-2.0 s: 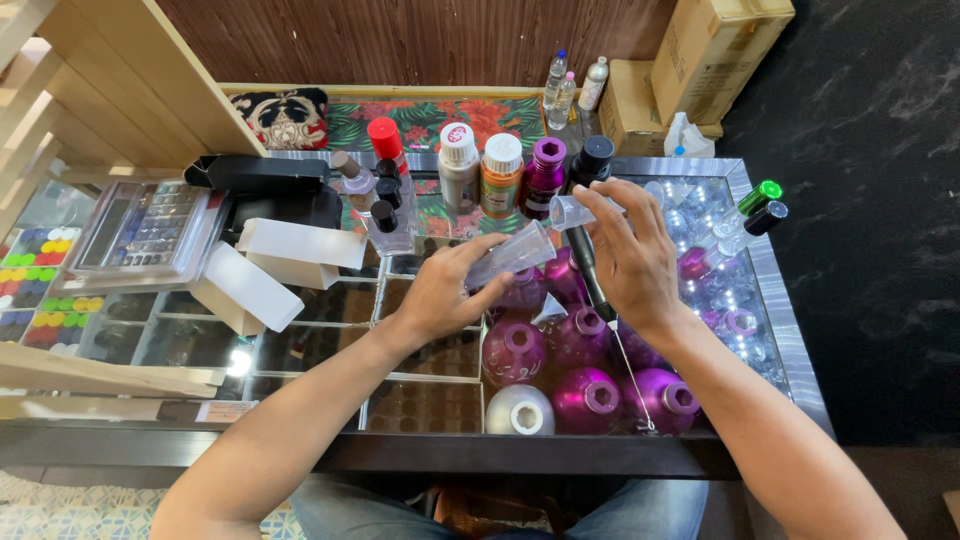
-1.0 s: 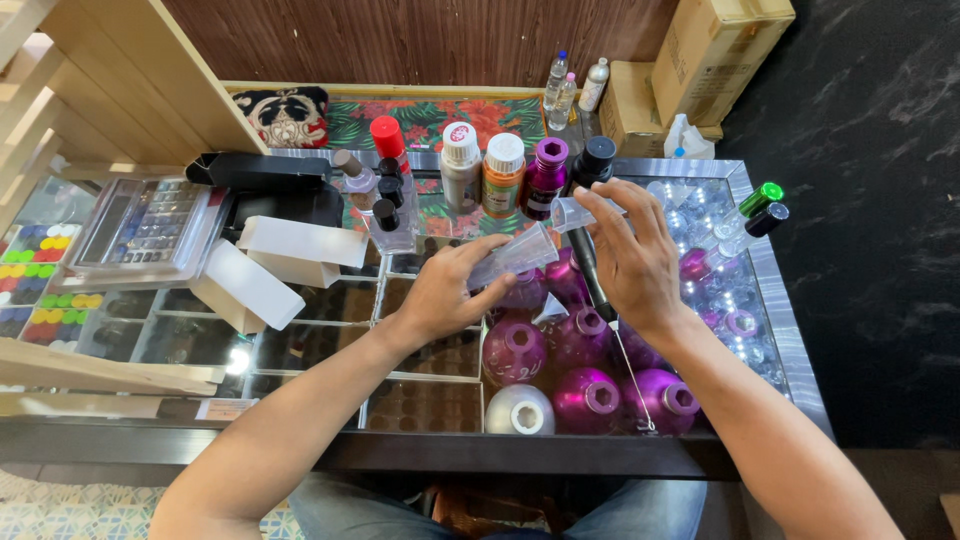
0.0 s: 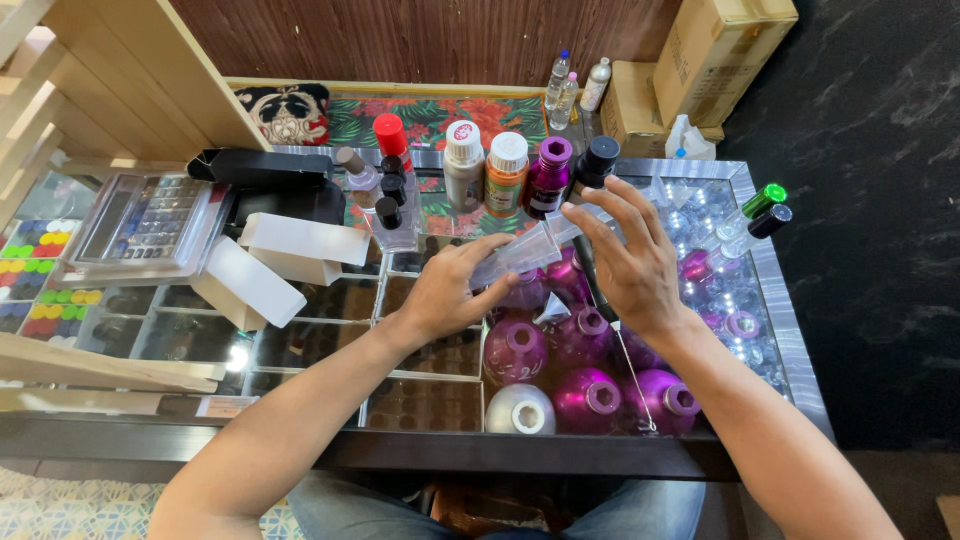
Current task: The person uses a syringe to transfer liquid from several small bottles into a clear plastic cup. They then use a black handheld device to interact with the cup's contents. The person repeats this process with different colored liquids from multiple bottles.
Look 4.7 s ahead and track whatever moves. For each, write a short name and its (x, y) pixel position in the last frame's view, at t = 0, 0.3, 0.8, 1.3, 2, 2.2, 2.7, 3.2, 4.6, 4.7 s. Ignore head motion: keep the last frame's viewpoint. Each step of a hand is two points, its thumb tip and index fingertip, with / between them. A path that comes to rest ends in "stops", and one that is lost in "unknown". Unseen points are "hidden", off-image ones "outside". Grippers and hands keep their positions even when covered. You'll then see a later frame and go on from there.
large clear plastic measuring cup: (516, 255) (516, 256) (515, 251) (500, 240) (493, 235) (493, 235) (493, 235) (490, 234) (495, 240) (499, 240)
small clear plastic measuring cup: (567, 225) (566, 226) (609, 194) (649, 184) (642, 184) (652, 177) stops
black handheld electric mixer: (591, 276) (591, 276) (591, 276) (591, 276) (591, 276) (589, 268) (585, 256) (625, 245) (686, 207) (689, 208)
left hand: (515, 278)/(514, 237) (516, 279)/(514, 237) (515, 279)/(512, 232) (513, 263)/(493, 219) (506, 271)/(486, 213) (507, 273)/(487, 213) (505, 271)/(489, 213) (504, 271)/(489, 220) (494, 265)/(492, 219) (494, 266)/(494, 221)
right hand: (594, 221)/(562, 204) (590, 221)/(561, 206) (609, 208)/(624, 175) (634, 199)/(667, 173) (624, 198)/(642, 186) (577, 245)/(598, 237) (575, 264)/(590, 238) (625, 200)/(605, 195) (737, 197)/(720, 183) (737, 197)/(722, 181)

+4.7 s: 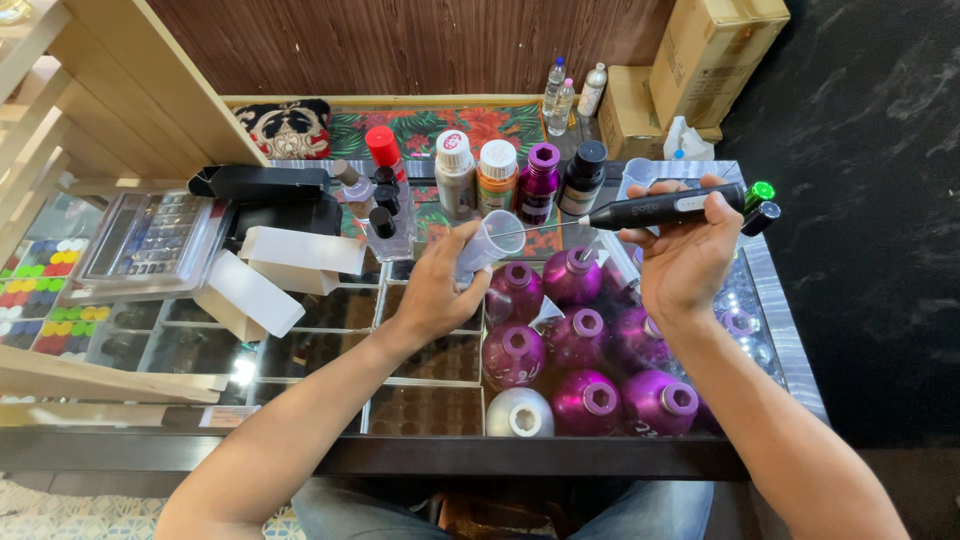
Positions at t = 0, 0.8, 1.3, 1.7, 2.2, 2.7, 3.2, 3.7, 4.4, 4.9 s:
black handheld electric mixer: (667, 208) (621, 223) stops
left hand: (487, 272)/(485, 228) (500, 279)/(502, 233) stops
right hand: (720, 196)/(706, 182) (657, 204)/(657, 189) (667, 197)/(666, 185) stops

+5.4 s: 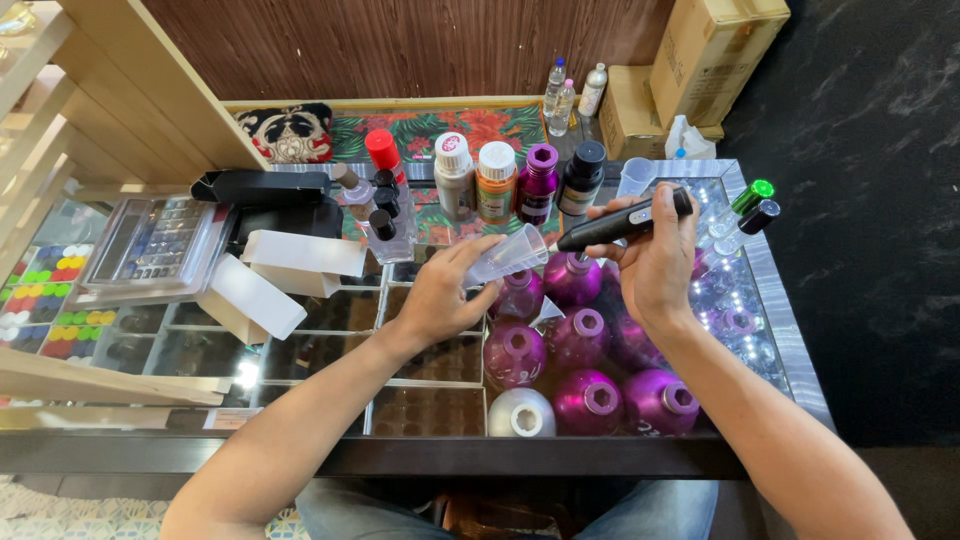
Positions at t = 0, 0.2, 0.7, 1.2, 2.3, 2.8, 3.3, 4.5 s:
large clear plastic measuring cup: (507, 255) (507, 255) (507, 255) (508, 256) (507, 257) (504, 254) (471, 236) (468, 226)
black handheld electric mixer: (626, 220) (625, 220) (626, 220) (625, 221) (626, 219) (638, 216) (691, 200) (574, 262)
left hand: (504, 281)/(508, 237) (504, 281)/(508, 236) (504, 281)/(508, 236) (505, 281)/(509, 235) (505, 281)/(509, 235) (504, 280)/(505, 236) (491, 257)/(466, 221) (471, 269)/(455, 256)
right hand: (666, 193)/(660, 188) (667, 193)/(661, 187) (668, 192)/(662, 186) (668, 193)/(660, 189) (665, 198)/(666, 188) (677, 199)/(677, 183) (744, 184)/(723, 176) (566, 270)/(549, 225)

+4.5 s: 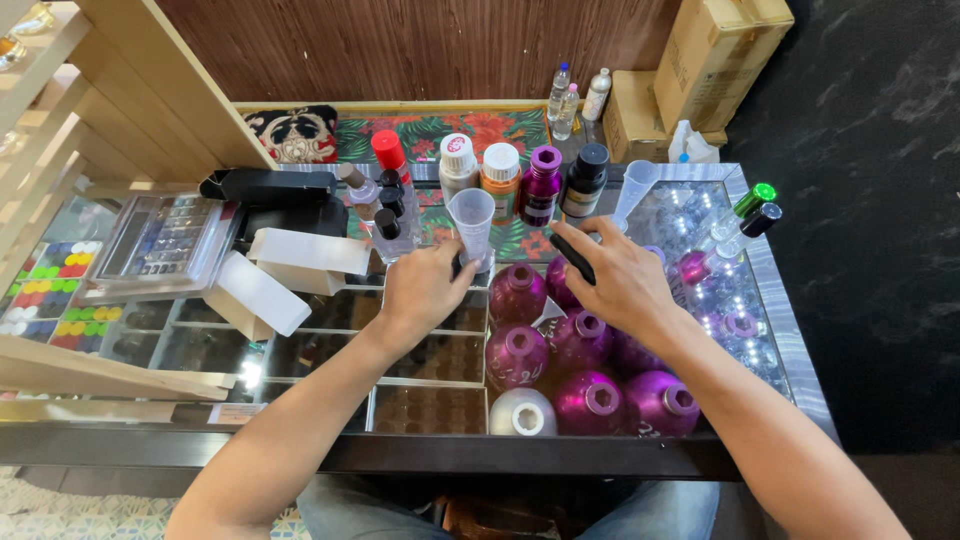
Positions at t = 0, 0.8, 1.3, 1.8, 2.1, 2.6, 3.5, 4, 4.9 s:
black handheld electric mixer: (578, 261) (624, 290) stops
black bottle with label: (583, 186) (583, 186) (583, 186) (579, 198) (587, 201) (516, 277) stops
black screw cap: (594, 154) (594, 154) (590, 173) (587, 191) (596, 195) (523, 261) stops
left hand: (475, 268)/(460, 255) (493, 280)/(477, 275) (491, 280)/(476, 269) (490, 279)/(477, 263) (491, 279)/(479, 262) (522, 301)/(510, 245) (531, 307)/(523, 248) stops
right hand: (570, 270)/(554, 225) (587, 214)/(581, 170) (589, 203)/(590, 149) (578, 208)/(589, 186) (578, 205)/(592, 175) (512, 273)/(519, 236) (519, 268)/(529, 226) (523, 270)/(534, 216) (519, 276)/(517, 220)

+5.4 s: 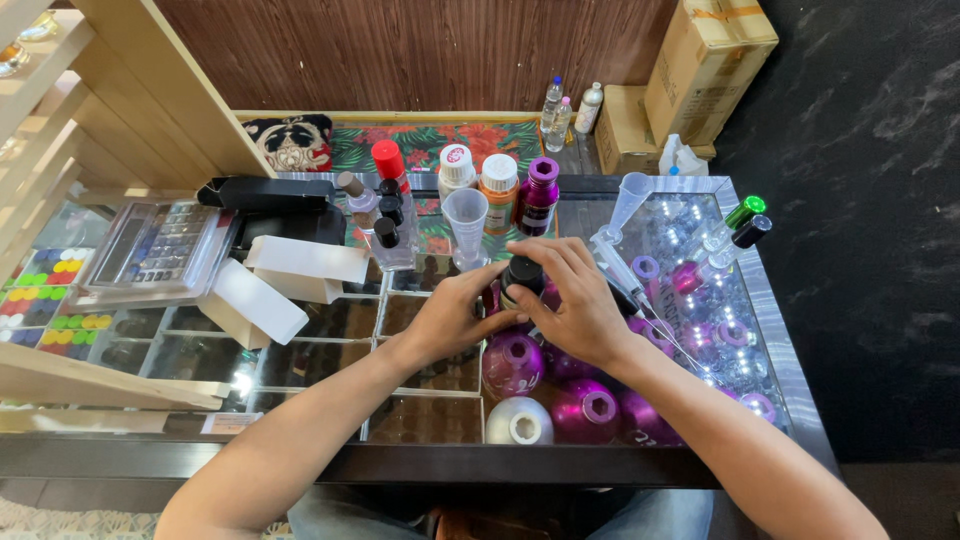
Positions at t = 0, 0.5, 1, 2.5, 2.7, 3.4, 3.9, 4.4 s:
black bottle with label: (518, 287) (519, 290) (518, 290) (512, 307) (512, 307) (508, 307) (505, 299) (501, 298)
black screw cap: (525, 272) (551, 237) (542, 264) stops
small translucent bottle plug: hidden (524, 269) (524, 269) hidden hidden hidden hidden (553, 256)
left hand: (527, 317)/(522, 261) (531, 316)/(522, 251) (526, 318)/(515, 257) (531, 336)/(531, 279) (529, 335)/(530, 279) (527, 333)/(528, 278) (524, 326)/(520, 269) (524, 322)/(514, 265)
right hand: (513, 284)/(512, 244) (548, 255)/(556, 240) (542, 264)/(533, 232) (518, 293)/(551, 305) (519, 294)/(552, 308) (516, 292)/(555, 307) (521, 285)/(546, 288) (552, 260)/(556, 247)

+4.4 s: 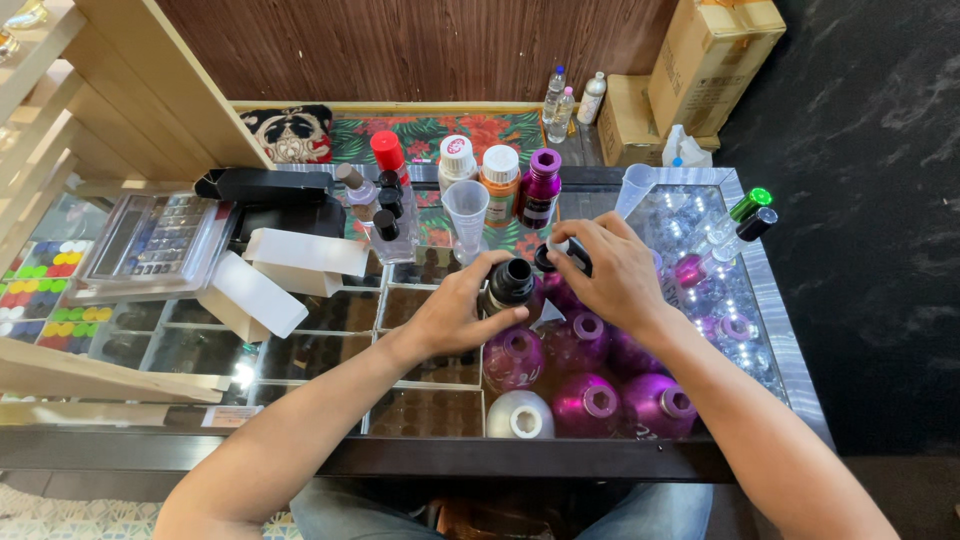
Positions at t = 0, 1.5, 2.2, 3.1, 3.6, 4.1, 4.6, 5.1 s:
clear syringe with long needle: hidden (642, 200) (623, 222) (606, 243) (610, 247) (610, 250) (621, 232) (621, 224)
left hand: (527, 314)/(517, 256) (527, 313)/(518, 256) (529, 317)/(522, 260) (532, 326)/(527, 268) (536, 331)/(531, 272) (535, 330)/(532, 271) (531, 324)/(525, 263) (533, 320)/(523, 258)
right hand: (555, 251)/(560, 239) (655, 192)/(669, 164) (650, 208)/(655, 176) (654, 219)/(610, 218) (665, 219)/(614, 226) (675, 221)/(616, 230) (673, 214)/(630, 212) (644, 212)/(641, 189)

